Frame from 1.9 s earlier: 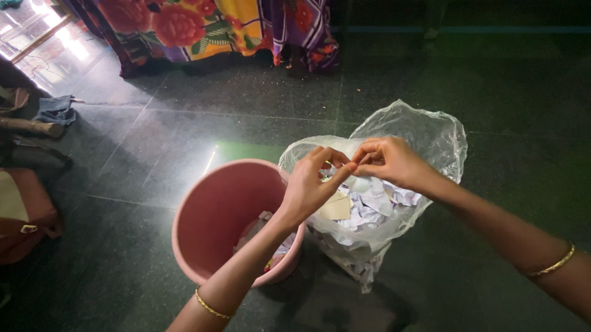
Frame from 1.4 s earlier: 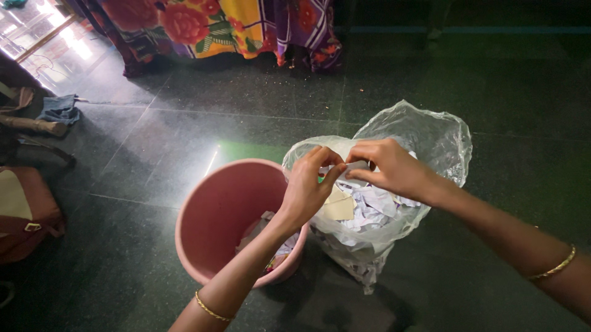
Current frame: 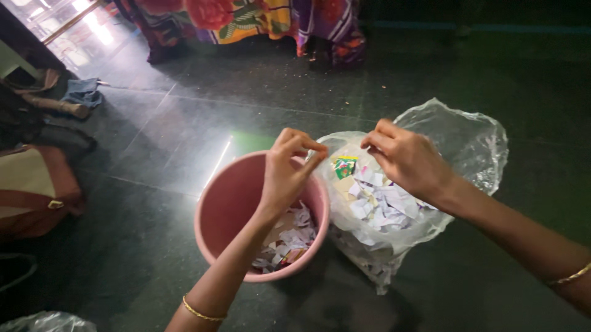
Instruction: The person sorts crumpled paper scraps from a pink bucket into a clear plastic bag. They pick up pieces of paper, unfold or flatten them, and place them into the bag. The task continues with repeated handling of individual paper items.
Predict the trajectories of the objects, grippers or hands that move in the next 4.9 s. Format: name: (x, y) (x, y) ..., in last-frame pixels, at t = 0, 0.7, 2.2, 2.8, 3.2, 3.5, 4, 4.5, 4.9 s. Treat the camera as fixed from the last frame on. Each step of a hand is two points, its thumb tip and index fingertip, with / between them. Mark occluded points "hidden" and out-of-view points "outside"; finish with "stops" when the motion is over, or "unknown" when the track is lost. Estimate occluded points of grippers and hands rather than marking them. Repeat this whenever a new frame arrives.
crumpled white paper sheet: hidden hidden hidden hidden (265, 229) (258, 232) (270, 188) (309, 165) (339, 159)
left hand: (325, 156)/(323, 148) (251, 172)/(250, 174) (254, 177)/(251, 179) (256, 177)/(254, 179) (250, 172)/(250, 174) (224, 158)/(235, 165) (266, 162)/(283, 157) (306, 164)/(316, 153) (342, 175)/(335, 155)
right hand: (365, 158)/(364, 147) (266, 222)/(267, 218) (283, 263)/(274, 256) (292, 261)/(292, 257) (271, 249)/(260, 240) (261, 234)/(243, 224) (276, 184)/(271, 169) (320, 163)/(324, 155) (357, 153)/(356, 146)

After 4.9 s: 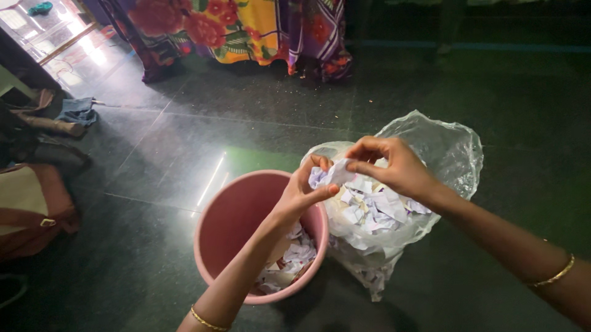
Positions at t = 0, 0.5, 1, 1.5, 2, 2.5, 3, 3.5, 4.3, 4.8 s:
crumpled white paper sheet: (332, 174) (363, 154) (378, 159) (369, 168) (366, 157) (367, 163) (369, 160) (364, 171) (355, 169) (358, 153)
left hand: (336, 189)/(328, 170) (346, 168)/(338, 156) (364, 172)/(354, 156) (352, 181)/(352, 162) (335, 161)/(334, 154) (337, 172)/(338, 147) (355, 153)/(350, 150) (346, 155)/(341, 154) (351, 150)/(350, 151) (310, 125)/(307, 127)
right hand: (349, 168)/(348, 161) (399, 146)/(398, 141) (389, 162)/(387, 148) (374, 168)/(378, 156) (389, 145)/(395, 139) (399, 151)/(400, 137) (377, 168)/(379, 133) (377, 165)/(381, 132) (364, 176)/(369, 168) (413, 125)/(422, 125)

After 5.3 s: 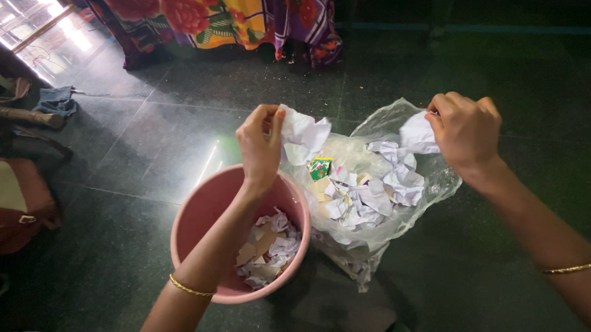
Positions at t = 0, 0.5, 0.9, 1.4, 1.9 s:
crumpled white paper sheet: (303, 136) (338, 188) stops
torn white paper piece: (419, 133) (373, 177) stops
left hand: (282, 109)/(281, 111) (322, 148)/(318, 141) (319, 176)/(305, 163) (301, 177)/(294, 152) (226, 210)/(212, 187)
right hand: (425, 114)/(436, 115) (406, 130)/(415, 126) (379, 235)/(354, 200) (357, 227)/(348, 213) (275, 229)/(274, 220)

